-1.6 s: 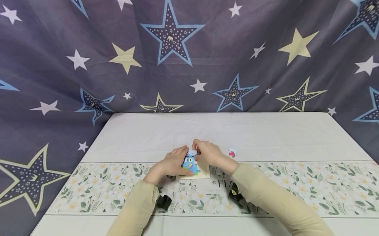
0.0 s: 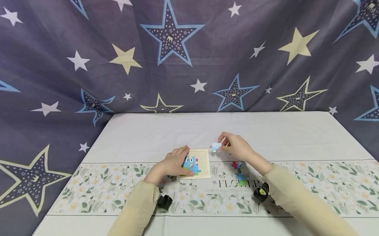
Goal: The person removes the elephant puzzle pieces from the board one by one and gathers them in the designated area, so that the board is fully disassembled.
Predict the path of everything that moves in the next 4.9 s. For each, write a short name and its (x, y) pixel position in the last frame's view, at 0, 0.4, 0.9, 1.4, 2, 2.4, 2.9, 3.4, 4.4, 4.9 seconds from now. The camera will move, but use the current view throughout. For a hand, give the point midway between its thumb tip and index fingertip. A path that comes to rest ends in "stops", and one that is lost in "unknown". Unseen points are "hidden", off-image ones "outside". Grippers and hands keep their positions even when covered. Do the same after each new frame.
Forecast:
pale blue puzzle piece with pink tab: (216, 147) (225, 145) (236, 146) (245, 148) (247, 149) stops
right hand: (214, 146) (224, 143) (236, 143) (244, 145) (246, 146) (246, 147) (245, 148) (245, 147) (215, 148) (197, 154)

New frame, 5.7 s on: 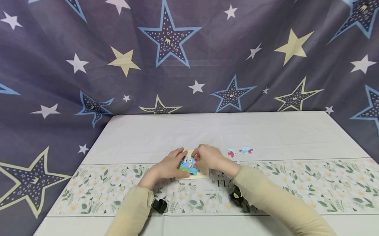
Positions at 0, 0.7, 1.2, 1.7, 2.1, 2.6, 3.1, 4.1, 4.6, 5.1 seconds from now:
blue puzzle piece with elephant eye: (192, 161) (192, 160) (192, 159) (193, 159) (195, 158) (205, 156) (218, 155) (236, 157) (245, 159) (251, 162)
right hand: (189, 161) (189, 161) (190, 160) (190, 158) (192, 154) (201, 151) (214, 149) (234, 151) (243, 154) (247, 156)

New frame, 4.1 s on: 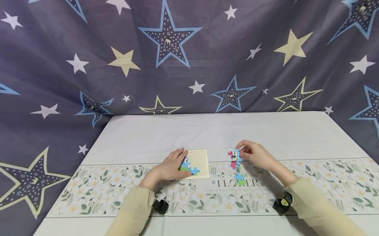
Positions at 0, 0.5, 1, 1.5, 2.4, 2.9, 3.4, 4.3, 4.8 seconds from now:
blue puzzle piece with elephant eye: (236, 157) (246, 159) (252, 162) stops
right hand: (234, 151) (243, 154) (247, 157) (247, 157) (247, 158) (244, 155) (228, 152) (200, 162) (192, 168)

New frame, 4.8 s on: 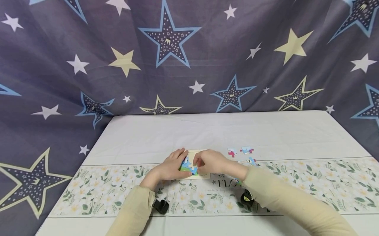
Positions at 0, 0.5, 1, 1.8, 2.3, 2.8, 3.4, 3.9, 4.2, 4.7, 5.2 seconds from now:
blue and green puzzle piece: (194, 170) (193, 171) (192, 171) (193, 170) (193, 170) (202, 164) (227, 159) (241, 160) (249, 163) (255, 170) (256, 177)
right hand: (192, 168) (190, 170) (190, 171) (189, 170) (190, 168) (200, 162) (225, 157) (241, 158) (248, 160) (253, 167) (255, 174)

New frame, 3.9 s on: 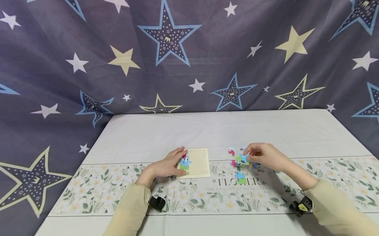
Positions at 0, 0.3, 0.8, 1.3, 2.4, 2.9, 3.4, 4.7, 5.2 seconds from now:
blue and green puzzle piece: (241, 159) (249, 162) (255, 169) (256, 176) (257, 175) stops
right hand: (241, 157) (248, 159) (253, 166) (255, 173) (254, 171) (239, 160) (219, 154) (182, 156) (181, 155)

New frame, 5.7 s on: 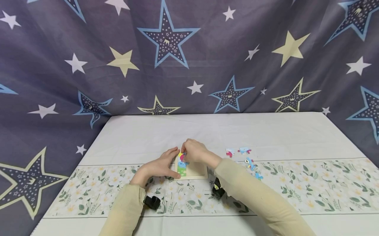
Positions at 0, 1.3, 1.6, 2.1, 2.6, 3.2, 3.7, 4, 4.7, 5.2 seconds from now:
yellow and pink puzzle piece: (182, 156) (182, 156) (182, 156) (185, 155) (196, 151) (212, 146) (225, 144) (229, 143) (239, 143) (247, 143)
right hand: (179, 157) (179, 156) (180, 154) (182, 152) (192, 148) (208, 143) (221, 141) (225, 141) (236, 140) (244, 140)

